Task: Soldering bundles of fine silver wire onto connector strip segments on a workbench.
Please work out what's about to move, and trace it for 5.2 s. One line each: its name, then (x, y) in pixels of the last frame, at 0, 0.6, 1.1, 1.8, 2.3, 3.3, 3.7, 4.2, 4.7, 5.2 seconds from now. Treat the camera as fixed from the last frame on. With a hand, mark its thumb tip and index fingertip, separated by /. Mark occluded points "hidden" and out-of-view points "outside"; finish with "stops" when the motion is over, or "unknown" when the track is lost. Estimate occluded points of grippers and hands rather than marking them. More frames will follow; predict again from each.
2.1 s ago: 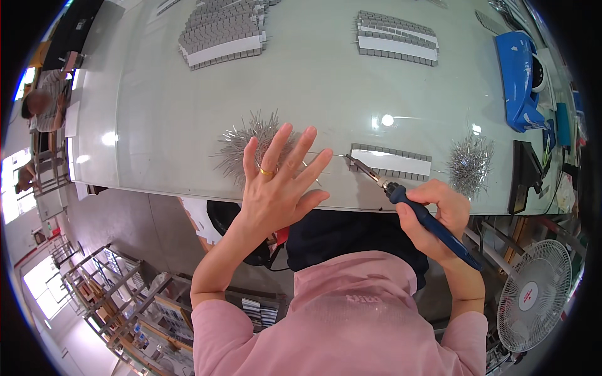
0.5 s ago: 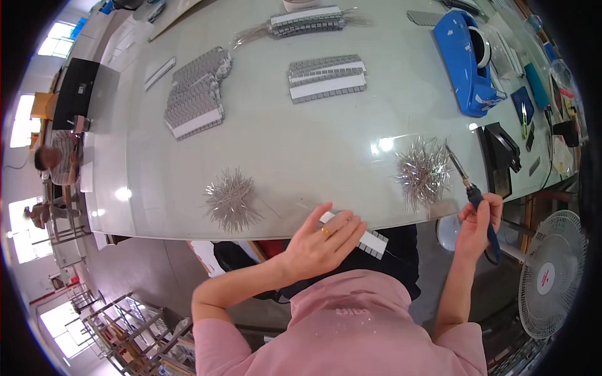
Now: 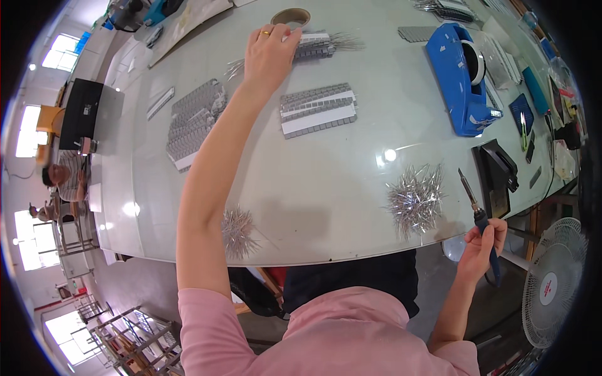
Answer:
blue-handled soldering iron: (483, 224) (474, 225) (469, 241) (459, 247) (422, 260) (420, 260) (422, 254) (432, 243) (355, 259) (345, 262)
gray and white connector strip: (319, 119) (319, 119) (326, 125) (327, 210) (331, 218) (338, 217) (336, 220) stops
left hand: (293, 45)/(299, 34) (317, 133)/(321, 112) (318, 140)/(322, 120) (380, 238)/(386, 212) (335, 247)/(344, 220) (343, 250)/(352, 223) (337, 255)/(340, 227) (293, 253)/(284, 232) (302, 249)/(297, 225) (303, 251)/(298, 225)
right hand: (490, 228)/(491, 222) (483, 229)/(482, 224) (477, 244)/(477, 240) (465, 249)/(467, 243) (418, 262)/(427, 256) (413, 258)/(421, 253) (415, 253)/(425, 249) (432, 246)/(439, 242) (350, 263)/(358, 253) (337, 261)/(344, 254)

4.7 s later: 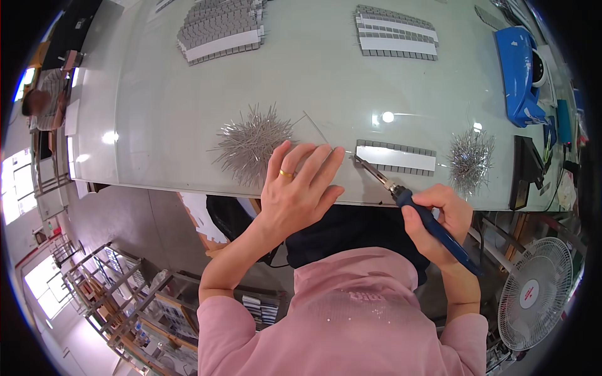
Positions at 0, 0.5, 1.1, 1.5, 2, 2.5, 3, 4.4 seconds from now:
blue-handled soldering iron: (412, 207) (407, 208) (492, 189) (482, 217) (467, 218) (493, 217) (488, 222) (503, 210)
gray and white connector strip: (396, 158) (396, 158) (394, 157) (392, 155) (390, 154) (390, 152) (386, 168) outside
left hand: (334, 186)/(340, 154) (334, 188)/(341, 155) (380, 215)/(388, 176) (389, 207)/(394, 156) (386, 206)/(393, 155) (386, 203)/(395, 154) (379, 203)/(392, 166) outside
right hand: (404, 212)/(418, 201) (394, 206)/(409, 199) (497, 193)/(500, 191) (482, 214)/(487, 213) (461, 211)/(469, 211) (491, 216)/(497, 212) (487, 221)/(495, 216) (506, 214)/(510, 213)

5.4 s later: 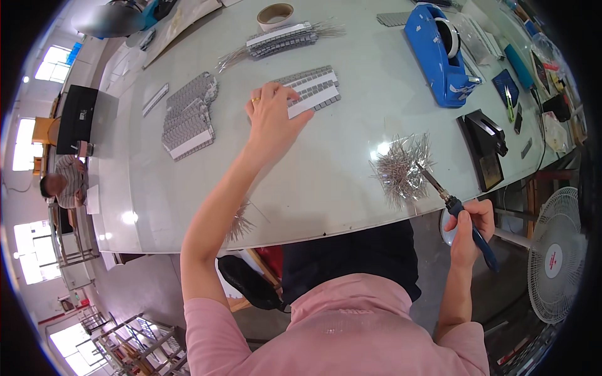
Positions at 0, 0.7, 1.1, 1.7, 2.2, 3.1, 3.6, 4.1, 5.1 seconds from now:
blue-handled soldering iron: (458, 212) (450, 224) (427, 228) (440, 215) (448, 219) (447, 222) (418, 217) (422, 203) (420, 207)
gray and white connector strip: (309, 102) (315, 186) (316, 184) (317, 186) (314, 186) (314, 186) (317, 187) (322, 180) (324, 177)
left hand: (306, 117)/(295, 99) (370, 210)/(374, 179) (348, 220)/(352, 188) (346, 223)/(349, 191) (382, 241)/(377, 204) (391, 223)/(372, 185) (333, 221)/(335, 189) (338, 221)/(341, 185) unknown
right hand: (462, 212)/(466, 209) (451, 221)/(457, 216) (423, 229)/(433, 221) (437, 212)/(446, 209) (447, 215)/(454, 213) (444, 221)/(451, 217) (411, 216)/(420, 211) (417, 202)/(425, 199) (411, 207)/(422, 200)

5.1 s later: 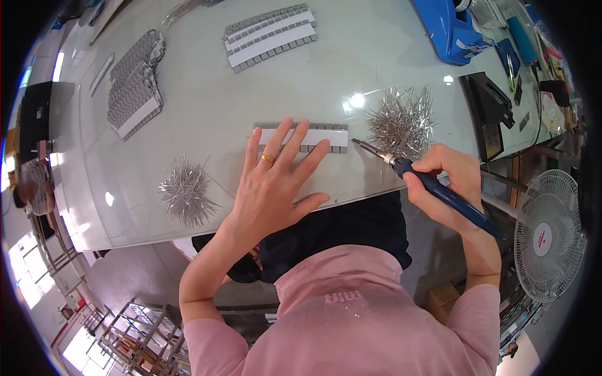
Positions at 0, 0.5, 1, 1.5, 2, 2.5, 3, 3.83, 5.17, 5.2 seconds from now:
blue-handled soldering iron: (421, 180) (451, 170) (436, 185) (423, 189) (414, 192) (442, 185) (344, 202) (315, 209) (323, 205) (323, 204)
gray and white connector strip: (300, 139) (301, 138) (307, 157) stops
right hand: (410, 179)/(424, 172) (447, 169)/(456, 162) (435, 187)/(444, 178) (414, 187)/(425, 181) (405, 190)/(419, 185) (438, 184)/(446, 179) (342, 209)/(353, 194) (311, 210)/(314, 200) (314, 207)/(320, 198) (315, 204)/(323, 194)

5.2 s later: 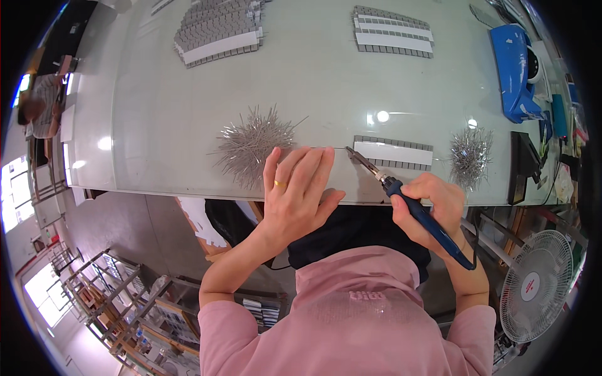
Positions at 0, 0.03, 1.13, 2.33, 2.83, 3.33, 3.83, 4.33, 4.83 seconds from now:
blue-handled soldering iron: (406, 200) (406, 199) (483, 209) (494, 192) (494, 209) (489, 184) (489, 159) (488, 159) (487, 174)
gray and white connector strip: (393, 153) (393, 153) (388, 151) outside stops
gray and white connector strip: (394, 43) (394, 43) (394, 43) (394, 43) (390, 81) (387, 138) stops
pile of shiny silver wires: (470, 156) (470, 156) (470, 156) (470, 156) (470, 156) (470, 156) (477, 157) (477, 155) (493, 156)
left hand: (334, 189)/(331, 154) (336, 193)/(333, 159) (380, 199)/(383, 150) (377, 20)/(384, 2) (371, 93)/(370, 68) (421, 215)/(444, 189) (417, 194)/(444, 164) (419, 190)/(436, 157) (410, 192)/(432, 165)
right hand: (394, 200)/(409, 193) (395, 198)/(410, 191) (484, 211)/(491, 207) (498, 195)/(498, 195) (497, 211)/(499, 210) (481, 185)/(494, 176) (487, 147)/(492, 139) (488, 147)/(492, 139) (478, 170)/(490, 161)

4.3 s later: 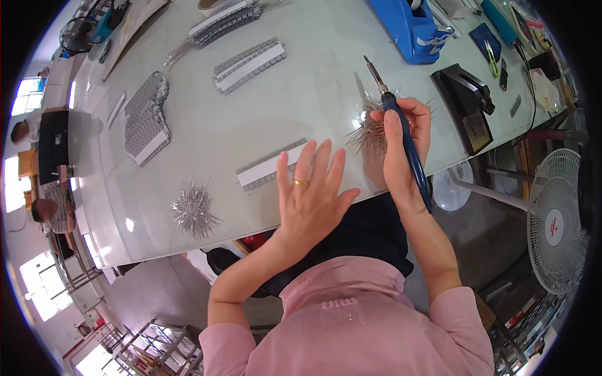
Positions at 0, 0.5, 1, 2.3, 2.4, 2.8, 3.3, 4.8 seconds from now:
blue-handled soldering iron: (399, 124) (395, 144) (369, 164) (398, 183) (400, 180) (393, 204) (390, 200) (306, 211)
gray and white connector strip: (274, 164) (274, 164) (274, 164) (287, 175) (288, 174) (291, 173) (289, 173) (282, 175)
pile of shiny silver wires: (384, 128) (396, 120) stops
left hand: (345, 190)/(341, 154) (334, 197)/(338, 164) (329, 196)/(334, 165) (305, 213)/(302, 178) unknown
right hand: (387, 113)/(395, 101) (381, 146)/(393, 127) (357, 169)/(364, 153) (396, 179)/(400, 178) (401, 175)/(403, 175) (386, 205)/(393, 194) (380, 199)/(389, 191) (300, 212)/(302, 202)

